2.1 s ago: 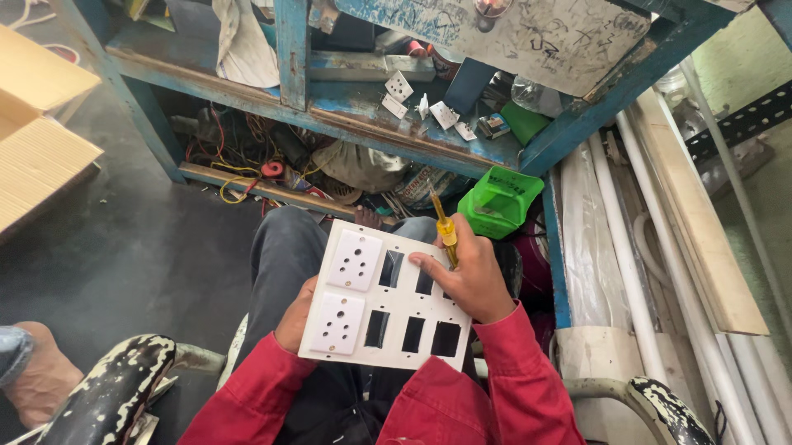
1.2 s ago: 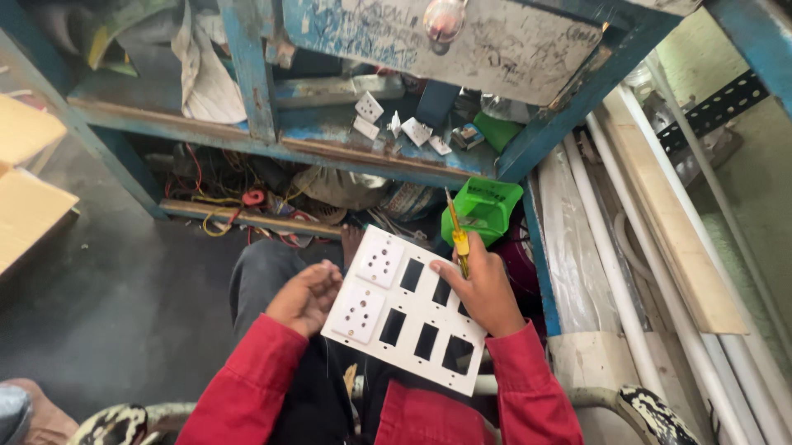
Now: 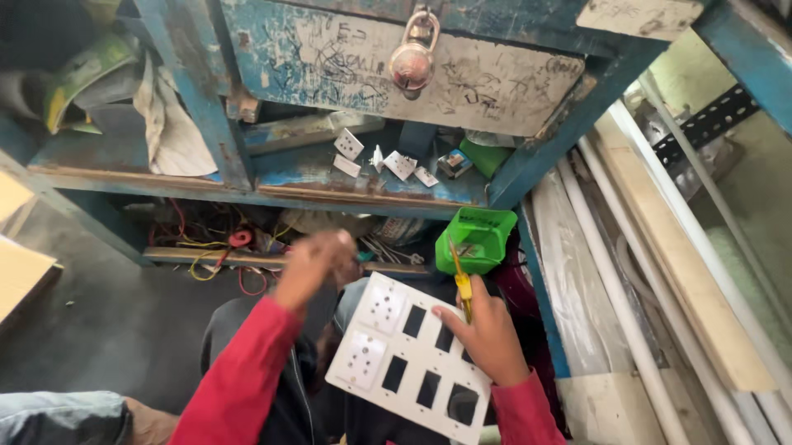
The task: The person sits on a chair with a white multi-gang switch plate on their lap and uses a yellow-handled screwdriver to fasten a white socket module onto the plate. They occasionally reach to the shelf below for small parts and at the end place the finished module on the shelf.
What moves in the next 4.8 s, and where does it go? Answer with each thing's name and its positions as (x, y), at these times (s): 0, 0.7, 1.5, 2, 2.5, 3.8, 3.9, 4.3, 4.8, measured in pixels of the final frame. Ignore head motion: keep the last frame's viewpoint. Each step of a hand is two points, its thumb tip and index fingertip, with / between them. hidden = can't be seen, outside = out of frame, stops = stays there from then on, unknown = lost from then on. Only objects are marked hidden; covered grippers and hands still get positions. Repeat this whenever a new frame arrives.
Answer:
white multi-gang switch plate: (413, 358) (393, 367) (385, 395) (380, 368) (379, 356) (376, 353) (378, 353) (380, 358) (383, 359)
yellow-handled screwdriver: (463, 284) (429, 293) (403, 380) (386, 394) (364, 385) (336, 371) (338, 370) (345, 366) (354, 362)
white five-pin socket module: (382, 307) (357, 317) (346, 348) (336, 333) (336, 325) (333, 325) (335, 325) stops
left hand: (338, 235)/(349, 239) (329, 325)/(355, 329) (336, 352)/(349, 365) (314, 342)/(338, 341) (313, 342)/(334, 351) (312, 343)/(333, 348) (314, 343)/(335, 348) (317, 342)/(339, 351) (318, 344)/(340, 352)
right hand: (438, 309)/(464, 290) (413, 317)/(440, 296) (384, 419)/(399, 381) (389, 411)/(384, 375) (375, 400)/(363, 372) (340, 388)/(362, 372) (362, 385)/(348, 376) (356, 392)/(340, 387) (359, 374)/(365, 354)

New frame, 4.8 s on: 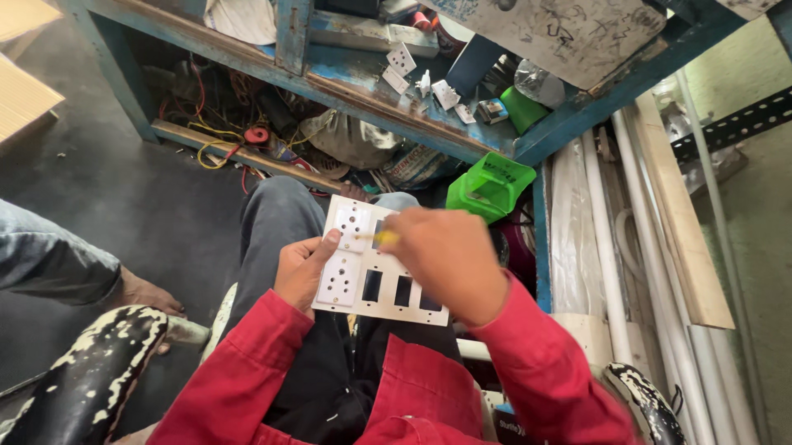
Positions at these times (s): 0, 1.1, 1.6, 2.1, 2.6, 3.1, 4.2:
white multi-gang switch plate: (389, 261) (374, 272) (385, 280) (380, 281) (381, 283) (383, 290) (374, 328)
yellow-handled screwdriver: (382, 237) (462, 261) (470, 283) (468, 283) (467, 283) (473, 286) (446, 296)
white five-pin socket module: (351, 226) (330, 232) (344, 239) (342, 241) (331, 240) (340, 251) (307, 241)
left hand: (334, 232)/(348, 247) (344, 246)/(315, 214) (355, 257)/(329, 223) (347, 258)/(327, 220) (349, 259)/(323, 225) (348, 266)/(324, 225) (292, 247)/(297, 231)
right hand: (384, 249)/(393, 233) (438, 263)/(438, 258) (446, 281)/(444, 277) (442, 284)/(442, 279) (442, 282)/(442, 277) (445, 287)/(444, 280) (429, 306)/(428, 309)

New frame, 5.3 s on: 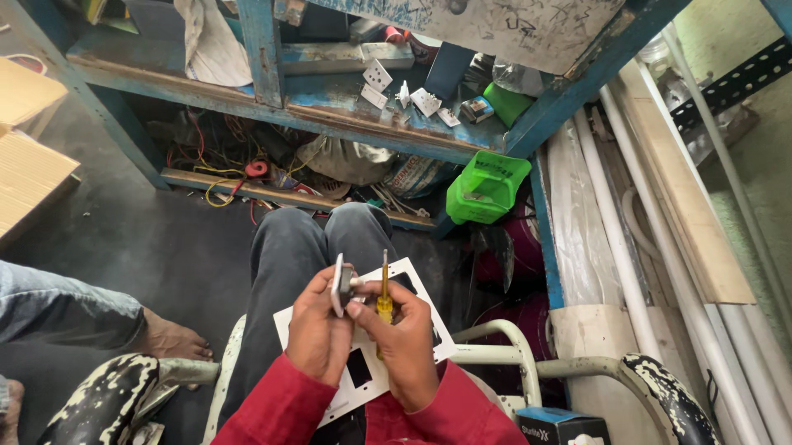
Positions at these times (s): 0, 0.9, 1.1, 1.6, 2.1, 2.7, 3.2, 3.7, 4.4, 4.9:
white multi-gang switch plate: (361, 340) (361, 340) (361, 340) (361, 340) (361, 340) (361, 340) (361, 340) (341, 281) (365, 243) (345, 231)
yellow-handled screwdriver: (385, 300) (394, 298) (441, 286) (475, 291) (488, 290) (402, 133) (402, 116) (398, 171) (446, 243) (374, 281)
white five-pin socket module: (343, 284) (366, 291) (410, 262) (444, 264) (461, 265) (399, 96) stops
left hand: (333, 278)/(345, 265) (344, 266)/(394, 264) (343, 266)/(359, 256) (328, 84)/(333, 48) (352, 82)/(351, 58) (278, 244)/(274, 239) (281, 282)/(264, 261) (297, 276)/(266, 238) (301, 258)/(325, 230) (296, 261)/(319, 247)
right hand: (352, 308)/(355, 290) (355, 311)/(381, 274) (392, 282)/(420, 254) (427, 284)/(453, 262) (457, 279)/(468, 265) (400, 82)/(377, 91) (373, 91)/(411, 82) (386, 175)/(387, 179) (428, 241)/(440, 230) (369, 288)/(365, 262)

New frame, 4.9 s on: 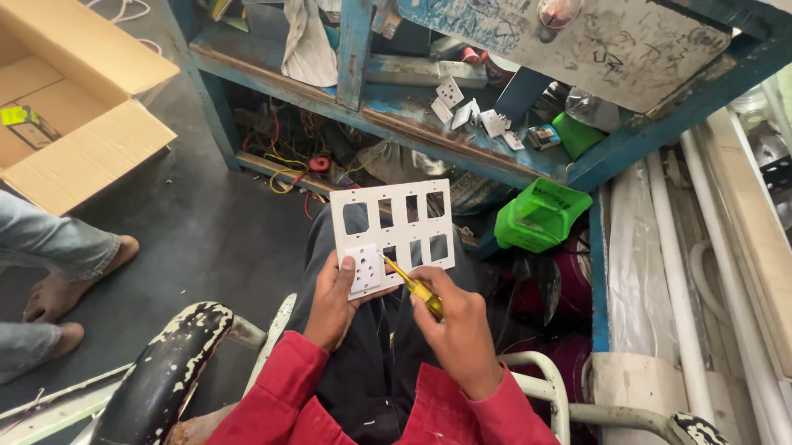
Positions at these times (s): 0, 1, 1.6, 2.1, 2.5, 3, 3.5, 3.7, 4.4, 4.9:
yellow-handled screwdriver: (418, 289) (375, 261) (390, 265) (386, 261) (377, 257) (393, 255) (402, 256) (405, 256) (406, 250) (396, 260)
left hand: (347, 257)/(369, 248) (358, 263)/(366, 251) (359, 260)/(369, 250) (353, 260)/(363, 247) (361, 262)/(362, 253) (359, 256)/(367, 248) (371, 265)/(363, 258) stops
right hand: (413, 295)/(413, 269) (389, 281)/(389, 273) (392, 281)/(408, 275) (385, 274)/(402, 267) (387, 269)/(396, 265) (394, 259)/(407, 259) (410, 275)/(396, 250) (407, 261)/(397, 238) (397, 256)/(401, 241) (404, 269)/(414, 263)

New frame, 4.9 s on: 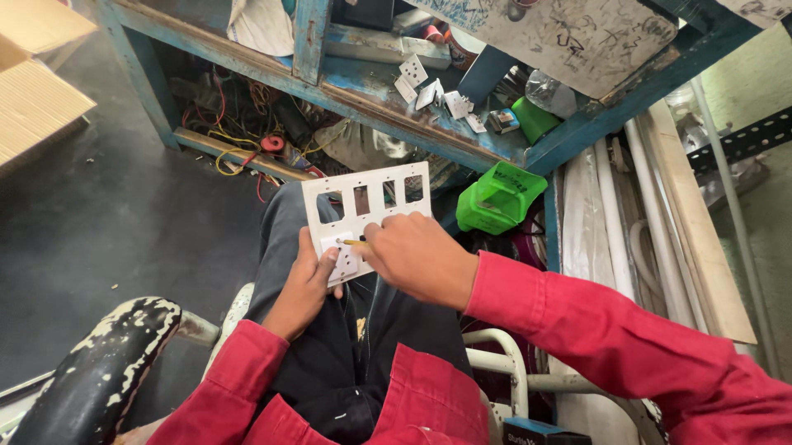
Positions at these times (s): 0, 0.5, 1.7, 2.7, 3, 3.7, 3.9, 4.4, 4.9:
right hand: (369, 252)/(379, 246) (364, 262)/(362, 251) (370, 271)/(371, 264) (364, 269)/(378, 255) (362, 243)/(384, 254) (366, 267)/(374, 262) (366, 268)/(370, 260) (370, 266)/(371, 264) (376, 283)/(369, 256)

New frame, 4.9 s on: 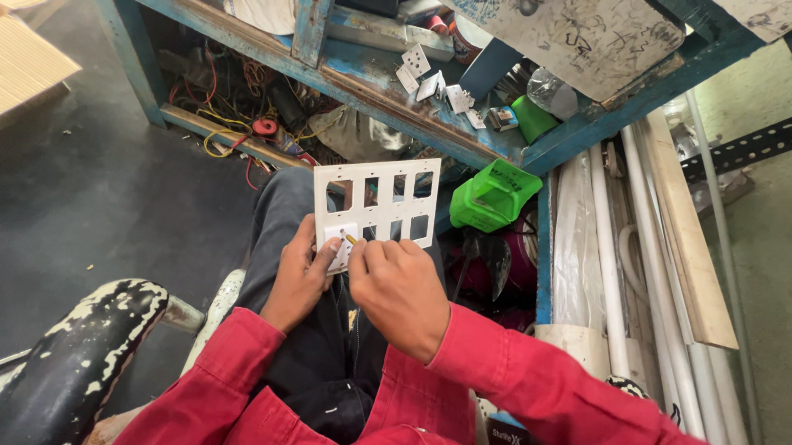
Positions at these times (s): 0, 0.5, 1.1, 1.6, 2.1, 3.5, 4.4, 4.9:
white multi-gang switch plate: (377, 215) (372, 214) (375, 228) (378, 235) (384, 222) (362, 310) (371, 236) (380, 214)
yellow-handled screwdriver: (354, 241) (353, 241) (378, 254) hidden hidden (378, 290) (384, 284) (379, 247)
left hand: (338, 241)/(338, 226) (336, 240)/(334, 228) (323, 245)/(343, 236) (375, 293)/(368, 278) (369, 295)/(367, 280) (303, 299)/(343, 308) (310, 226)/(353, 232) (329, 193)/(365, 207)
right hand: (370, 275)/(365, 247) (384, 273)/(372, 241) (370, 255)/(374, 256) (363, 260)/(352, 246) (372, 254)/(362, 241) (378, 313)/(364, 274) (382, 291)/(386, 271) (380, 254)/(384, 237)

